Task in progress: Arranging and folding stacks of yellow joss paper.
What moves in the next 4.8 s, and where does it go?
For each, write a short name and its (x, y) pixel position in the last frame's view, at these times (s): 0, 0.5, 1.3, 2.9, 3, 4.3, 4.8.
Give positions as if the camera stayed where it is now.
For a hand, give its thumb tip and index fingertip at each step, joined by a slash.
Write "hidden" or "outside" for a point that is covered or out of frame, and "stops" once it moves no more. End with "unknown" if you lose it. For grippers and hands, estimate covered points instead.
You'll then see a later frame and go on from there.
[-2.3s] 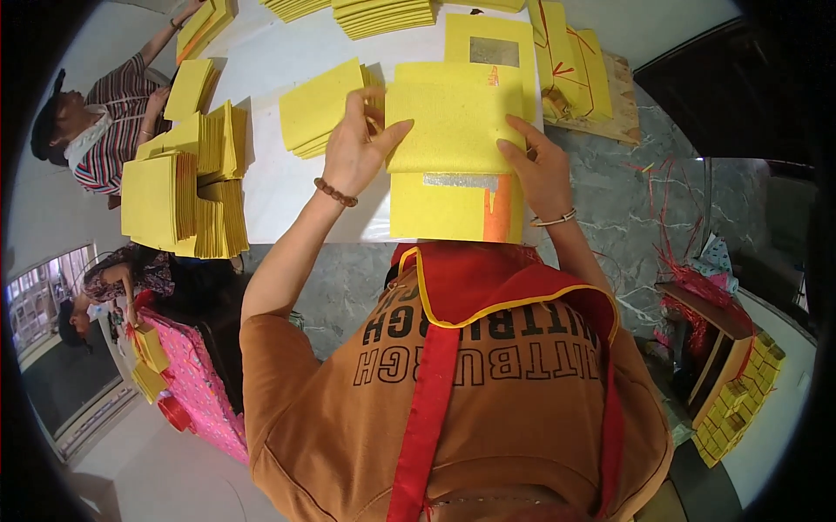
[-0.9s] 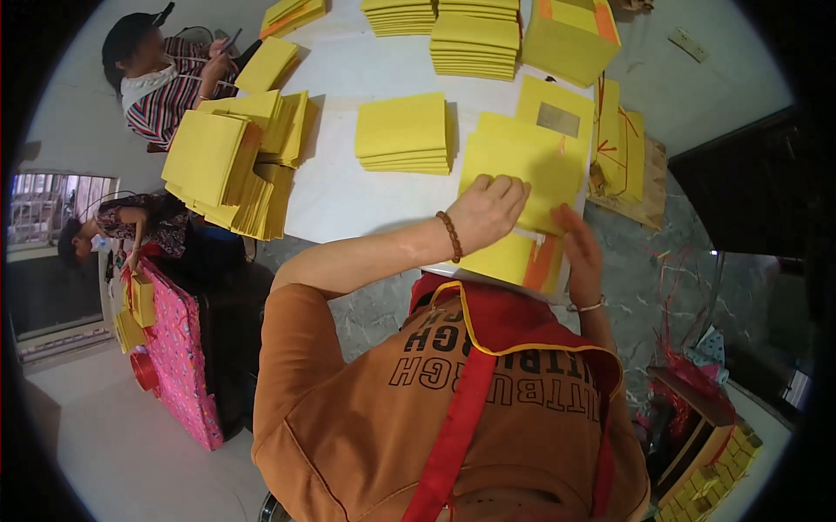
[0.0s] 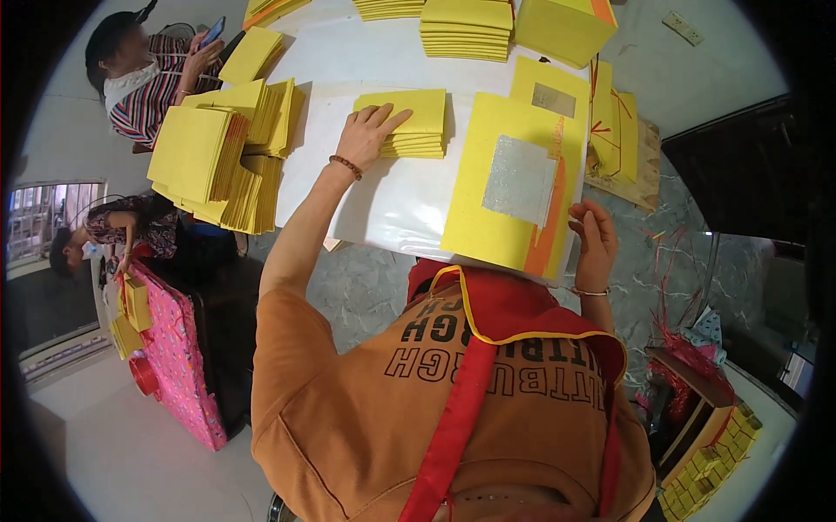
left hand: (379, 131)/(406, 108) (386, 151)/(407, 119) (491, 261)/(507, 233) (492, 252)/(525, 230) (489, 259)/(527, 242) (489, 264)/(519, 233) (491, 270)/(521, 236)
right hand: (589, 214)/(583, 199) (564, 220)/(565, 208) (561, 218)/(556, 210) stops

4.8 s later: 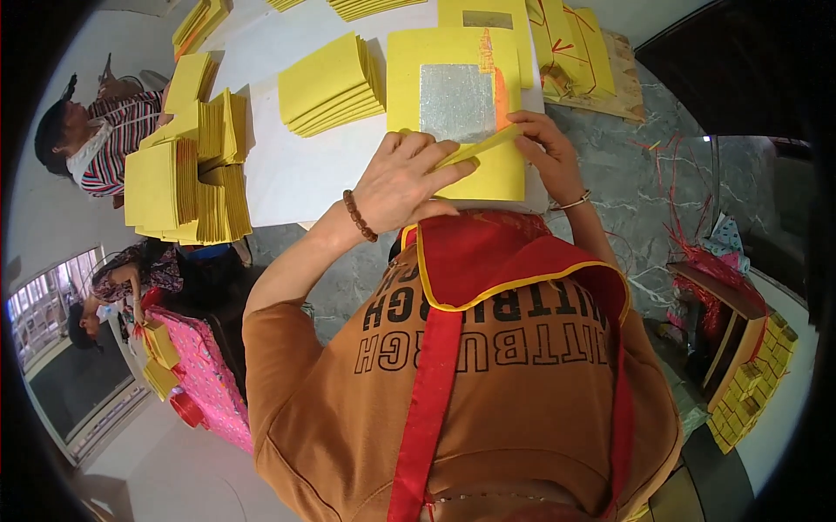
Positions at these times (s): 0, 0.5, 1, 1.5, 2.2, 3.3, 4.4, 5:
bunch of yellow joss paper sheets: (455, 100) (455, 101) (455, 99) (455, 111) (458, 112) (462, 108) (458, 110) (417, 90)
left hand: (452, 208)/(473, 164) (445, 202)/(465, 161) (443, 173)/(447, 148) (403, 149)/(416, 123) (408, 122)/(400, 123) (481, 142)/(486, 94) (473, 162)/(484, 112) (409, 115)/(429, 73)
right hand: (516, 141)/(510, 130) (515, 141)/(511, 132) (509, 151)/(513, 132) (516, 141)/(522, 130) (509, 133)/(521, 104) (499, 124)/(506, 102) (502, 139)/(519, 108) (545, 123)/(536, 108)

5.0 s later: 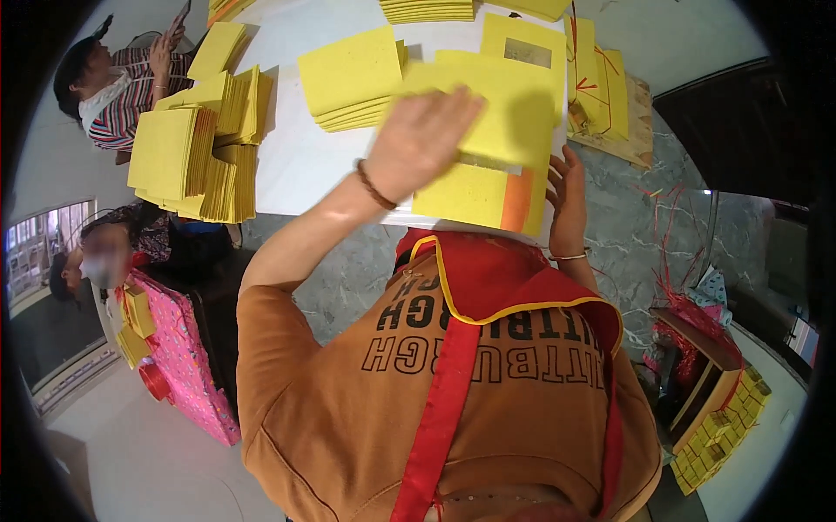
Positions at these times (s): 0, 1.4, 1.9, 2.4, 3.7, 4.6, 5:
bunch of yellow joss paper sheets: (470, 116) (369, 73) (362, 70) stops
left hand: (446, 133)/(477, 98) (357, 115)/(373, 74) (463, 206)/(487, 167) (471, 210)/(475, 193) (461, 202)/(488, 195) (460, 233)/(491, 200) (464, 219)/(487, 194)
right hand: (569, 165)/(561, 148) (538, 175)/(547, 150) (538, 174)/(547, 149) (538, 170)/(543, 149) (553, 164)/(553, 144) (554, 165)/(541, 151) (564, 173)/(551, 149)

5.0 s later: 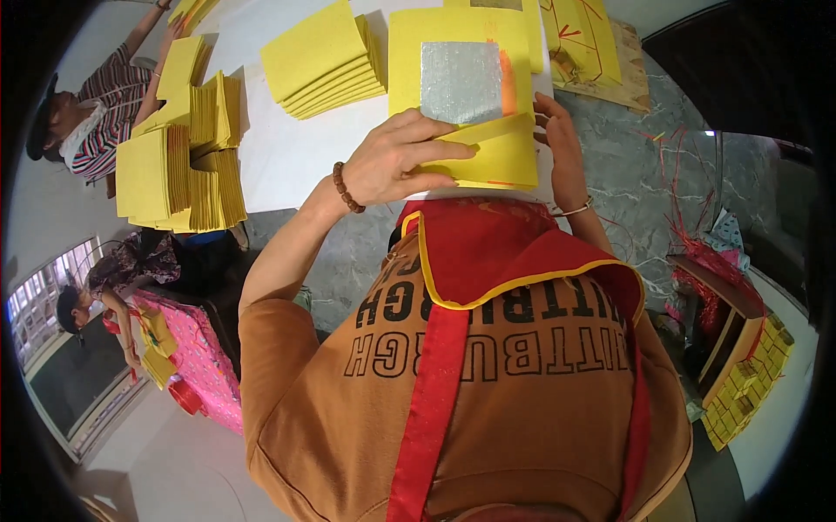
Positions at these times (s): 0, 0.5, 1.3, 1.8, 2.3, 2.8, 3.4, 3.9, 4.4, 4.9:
left hand: (448, 182)/(469, 152) (447, 183)/(469, 151) (450, 195)/(479, 155) (444, 170)/(468, 145) (426, 174)/(468, 139) (407, 135)/(430, 104) (411, 102)/(410, 105) (414, 99)/(397, 67) (491, 151)/(503, 93) (483, 138)/(488, 87)
right hand: (551, 118)/(535, 96) (546, 134)/(532, 109) (547, 131)/(532, 108) (551, 133)/(544, 102) (505, 140)/(501, 115) (521, 146)/(513, 124) (523, 104)/(533, 74) (517, 106)/(523, 77) (513, 107)/(520, 81) (516, 121)/(528, 92)

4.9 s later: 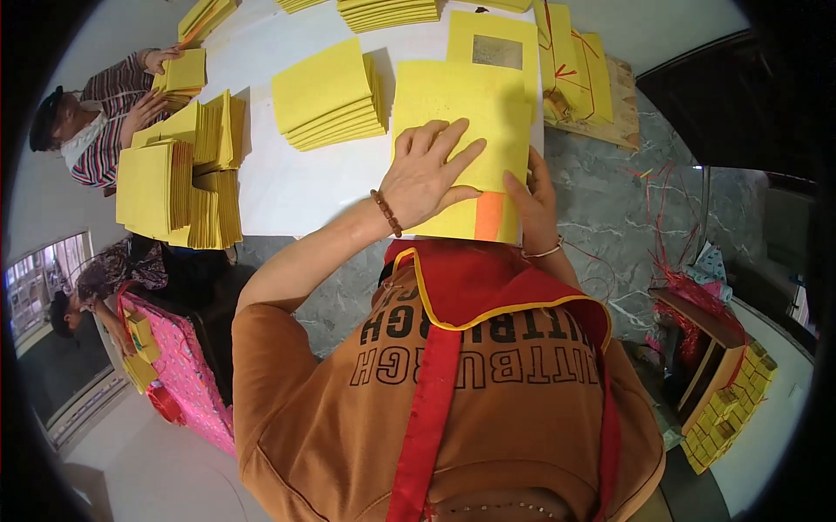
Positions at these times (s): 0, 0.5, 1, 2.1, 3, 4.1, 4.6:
bunch of yellow joss paper sheets: (461, 133) (458, 130) (328, 90) (334, 93) (334, 93) (333, 93) (330, 88)
left hand: (474, 190)/(482, 141) (446, 174)/(472, 134) (315, 113)/(330, 84) (332, 135)/(347, 97) (345, 136)/(356, 95) (357, 128)/(360, 89) (344, 118)/(355, 78)
right hand: (506, 174)/(519, 144) (546, 163)/(531, 141) (549, 164)/(531, 149) (500, 175)/(513, 146) (522, 167)/(526, 149) stops

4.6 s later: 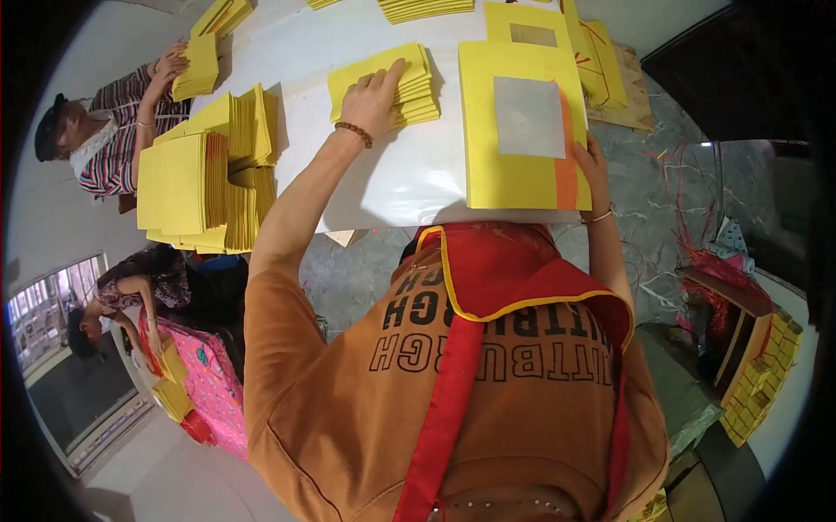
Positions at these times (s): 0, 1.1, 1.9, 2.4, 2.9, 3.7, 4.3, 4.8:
left hand: (391, 105)/(403, 63) (519, 221)/(542, 184) (514, 180)/(511, 176) (509, 178)/(506, 171) (484, 154)/(497, 135) (473, 134)/(460, 114) (534, 189)/(545, 135) (537, 192)/(542, 144)
right hand: (573, 142)/(573, 127) (561, 150)/(567, 133) (570, 139)/(564, 129) (562, 170)/(559, 152) (571, 159)/(565, 142) (559, 146)/(562, 116) (555, 143)/(558, 116) (543, 208)/(544, 164)

